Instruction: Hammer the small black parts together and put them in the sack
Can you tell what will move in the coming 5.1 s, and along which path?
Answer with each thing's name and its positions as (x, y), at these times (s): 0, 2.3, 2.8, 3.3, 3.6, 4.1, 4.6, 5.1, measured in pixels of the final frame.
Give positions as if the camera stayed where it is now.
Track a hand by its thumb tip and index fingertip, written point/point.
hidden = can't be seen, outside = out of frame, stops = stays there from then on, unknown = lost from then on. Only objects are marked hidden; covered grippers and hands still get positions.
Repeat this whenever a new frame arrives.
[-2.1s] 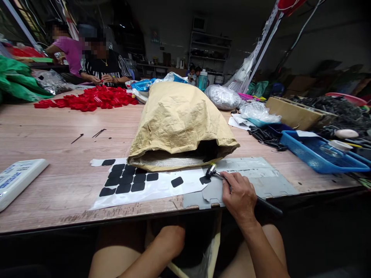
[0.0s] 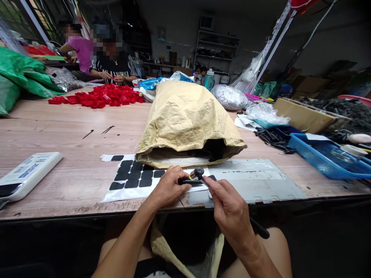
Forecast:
small hammer with black handle: (225, 199) (246, 191) (246, 190) (246, 190) (246, 191) (247, 191) (225, 198) (226, 201)
right hand: (215, 191)/(204, 177) (233, 180)/(229, 173) (233, 180)/(229, 173) (233, 180)/(229, 173) (233, 180)/(229, 173) (233, 179)/(228, 172) (213, 190)/(203, 177) (217, 190)/(207, 177)

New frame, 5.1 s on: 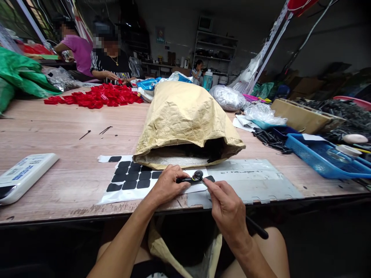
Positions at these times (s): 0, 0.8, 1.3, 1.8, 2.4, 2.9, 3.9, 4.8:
small hammer with black handle: (225, 202) (249, 192) (250, 192) (250, 192) (249, 191) (250, 193) (221, 202) (246, 192)
black pen-shaped part: (187, 180) (189, 180) (200, 237) hidden hidden hidden hidden hidden
black pen-shaped part: hidden hidden hidden hidden hidden (191, 180) (183, 182) (189, 183)
left hand: (189, 183)/(192, 179) (185, 184)/(188, 179) (197, 246)/(202, 240) unknown
right hand: (216, 190)/(206, 177) (234, 181)/(231, 175) (234, 181)/(232, 175) (234, 181)/(232, 175) (234, 181)/(232, 175) (234, 181)/(232, 175) (212, 192)/(199, 179) (231, 180)/(227, 174)

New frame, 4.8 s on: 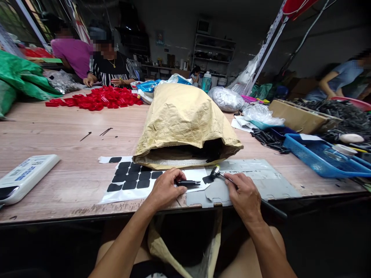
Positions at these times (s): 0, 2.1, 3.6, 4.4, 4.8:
black pen-shaped part: hidden hidden hidden (171, 164) (192, 184)
left hand: (183, 188)/(185, 181) (187, 245)/(189, 239) unknown

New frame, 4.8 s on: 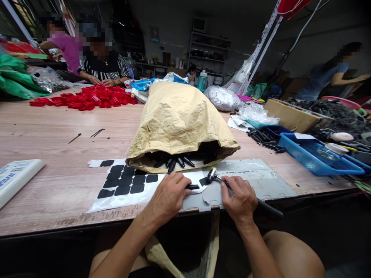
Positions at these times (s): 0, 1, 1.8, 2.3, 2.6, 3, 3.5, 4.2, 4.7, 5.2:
small hammer with black handle: (241, 192) (220, 204) (235, 201) (242, 191) (242, 189) (242, 190) (243, 190) (243, 190) (243, 190) (237, 197)
black pen-shaped part: (188, 187) (184, 189) (187, 188) (186, 188) (187, 188) (205, 222) hidden hidden hidden hidden
black pen-shaped part: (172, 166) (172, 166) (172, 166) (172, 166) (172, 166) (172, 166) (172, 166) (171, 169) (192, 187) (190, 186)
left hand: (187, 189)/(190, 186) (185, 192)/(185, 189) (183, 192)/(183, 188) (183, 192)/(183, 187) (183, 192)/(183, 187) (199, 225)/(201, 219) unknown
right hand: (225, 183)/(223, 177) (206, 196)/(197, 184) (218, 188)/(213, 179) (226, 179)/(224, 175) (226, 179)/(225, 174) (226, 179)/(225, 174) (226, 180)/(225, 174) (227, 179)/(225, 174) (226, 180)/(225, 175) (222, 183)/(217, 172)

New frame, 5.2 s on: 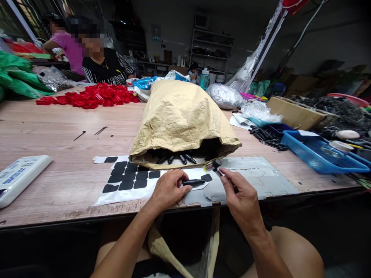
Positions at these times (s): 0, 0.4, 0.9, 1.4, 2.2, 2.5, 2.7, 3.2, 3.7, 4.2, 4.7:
small hammer with black handle: (238, 192) (225, 197) (227, 200) (245, 189) (246, 188) (245, 189) (245, 188) (245, 188) (245, 188) (240, 194) (222, 201)
black pen-shaped part: (192, 182) (192, 182) (192, 183) (194, 180) (210, 243) hidden hidden hidden hidden hidden hidden
black pen-shaped part: (170, 159) (170, 159) (170, 159) (170, 159) (170, 159) (170, 159) (170, 159) (174, 161) (182, 182) stops
left hand: (189, 187)/(188, 182) (189, 186)/(187, 183) (189, 186)/(187, 183) (189, 180)/(188, 184) (208, 242)/(202, 247) unknown
right hand: (224, 179)/(219, 169) (212, 188)/(202, 175) (216, 188)/(206, 177) (229, 177)/(225, 172) (229, 177)/(226, 171) (229, 177)/(226, 171) (229, 177)/(226, 171) (229, 177)/(226, 172) (229, 178)/(226, 171) (227, 179)/(220, 170) (208, 193)/(198, 180)

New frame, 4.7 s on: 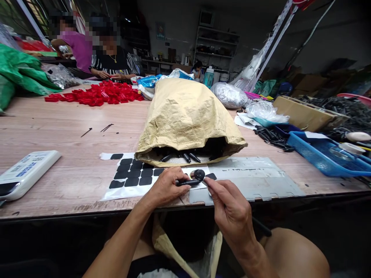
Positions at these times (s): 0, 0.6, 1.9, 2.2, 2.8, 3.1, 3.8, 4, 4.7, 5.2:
small hammer with black handle: (228, 200) (231, 200) (241, 199) (245, 201) (234, 199) (221, 201) (254, 191) stops
black pen-shaped part: (187, 182) (187, 181) (188, 182) (188, 181) (188, 182) (184, 182) (213, 250) (190, 228) hidden hidden
black pen-shaped part: (166, 158) (166, 158) (166, 158) (166, 158) (166, 158) (166, 158) (166, 158) (166, 158) (165, 157) (189, 174)
left hand: (189, 186)/(190, 186) (187, 186)/(190, 181) (189, 185)/(192, 181) (189, 184)/(192, 180) (187, 186)/(190, 181) (186, 186)/(188, 182) (208, 247)/(212, 244) (190, 237)/(193, 230) (171, 159)/(168, 158) (190, 176)/(188, 173)
right hand: (214, 191)/(204, 178) (217, 188)/(208, 176) (225, 184)/(219, 174) (229, 184)/(223, 174) (219, 185)/(212, 176) (207, 190)/(199, 181) (237, 176)/(235, 170) stops

